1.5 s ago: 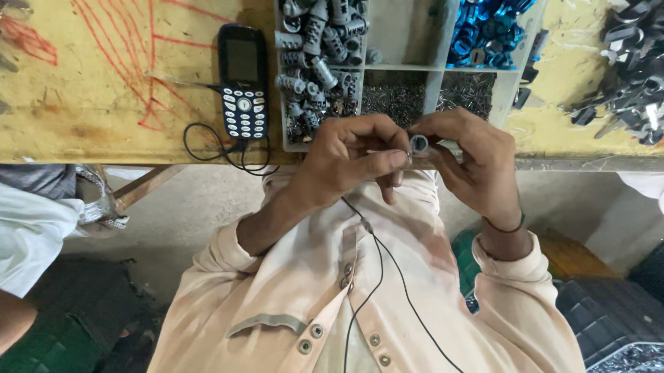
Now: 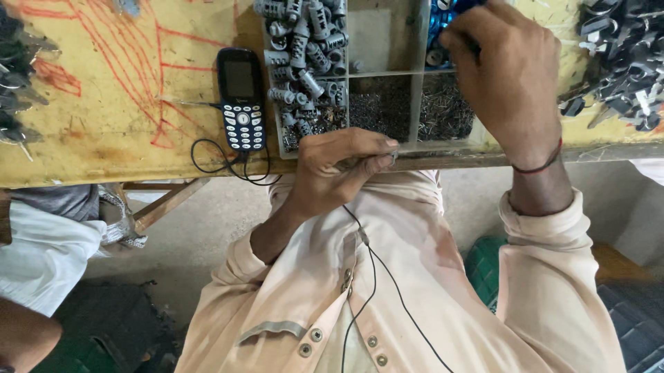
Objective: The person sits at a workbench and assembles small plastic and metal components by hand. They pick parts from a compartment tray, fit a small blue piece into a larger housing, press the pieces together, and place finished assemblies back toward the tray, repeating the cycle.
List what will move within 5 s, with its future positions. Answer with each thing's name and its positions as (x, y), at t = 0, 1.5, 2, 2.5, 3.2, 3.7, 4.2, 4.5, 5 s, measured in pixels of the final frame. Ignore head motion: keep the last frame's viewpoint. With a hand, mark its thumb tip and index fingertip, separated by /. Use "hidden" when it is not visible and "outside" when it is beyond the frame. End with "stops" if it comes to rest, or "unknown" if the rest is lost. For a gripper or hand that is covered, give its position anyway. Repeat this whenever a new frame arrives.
bunch of black-headed keys with attached cylinder: hidden (507, 84) (469, 129) (408, 152) hidden hidden hidden hidden hidden
grey lock cylinder: hidden hidden hidden hidden hidden (312, 147) (383, 147) (382, 147) (388, 158)
left hand: (387, 159)/(387, 149) (397, 174)/(404, 154) (389, 162)/(405, 137) (397, 179)/(396, 161) (320, 140)/(322, 137) (325, 144)/(320, 134) (376, 146)/(380, 133) (374, 145)/(376, 134) (382, 159)/(381, 148)
right hand: (458, 38)/(461, 34) (476, 130)/(480, 103) (470, 139)/(509, 130) (395, 199)/(403, 145) (391, 135)/(391, 126) (395, 128)/(398, 114) (397, 146)/(395, 143) (395, 146)/(394, 142) (397, 158)/(398, 153)

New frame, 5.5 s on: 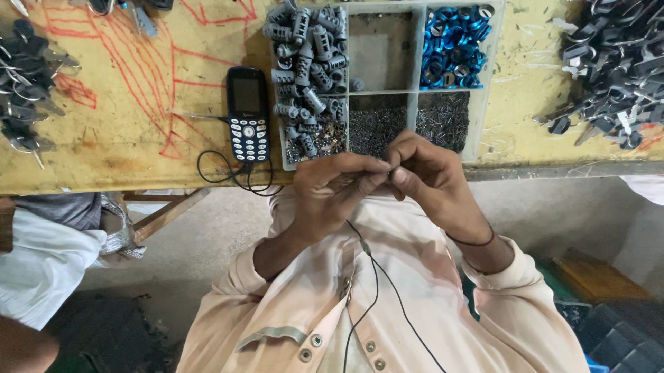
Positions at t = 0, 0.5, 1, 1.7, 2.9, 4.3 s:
grey lock cylinder: (386, 175) (387, 174) (383, 169) (376, 163) (392, 173) (381, 190)
left hand: (380, 177)/(382, 166) (378, 176)/(382, 163) (379, 172)/(379, 154) (379, 165)/(382, 157) (386, 174)/(390, 164) (374, 190)/(380, 182)
right hand: (396, 173)/(390, 171) (398, 173)/(389, 172) (393, 172)/(395, 168) (432, 150)/(438, 143) (398, 172)/(406, 164) (388, 195)/(393, 185)

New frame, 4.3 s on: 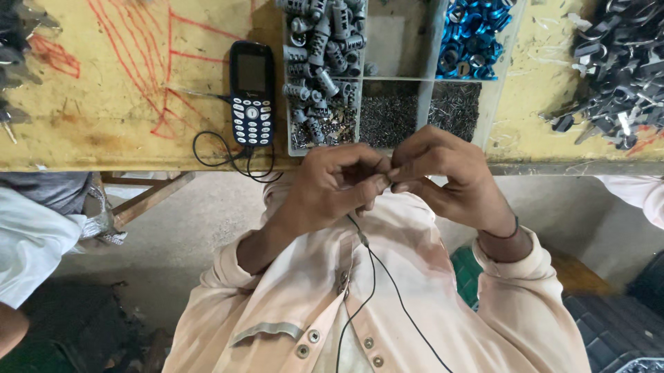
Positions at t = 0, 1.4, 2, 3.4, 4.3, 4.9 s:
grey lock cylinder: (388, 181) (392, 167) (396, 169) (399, 178) (405, 173) (395, 173)
right hand: (395, 187)/(402, 176) (412, 164)/(417, 155) (402, 176)/(410, 166) (401, 167)/(402, 141) (405, 172)/(403, 153) (412, 180)/(400, 159)

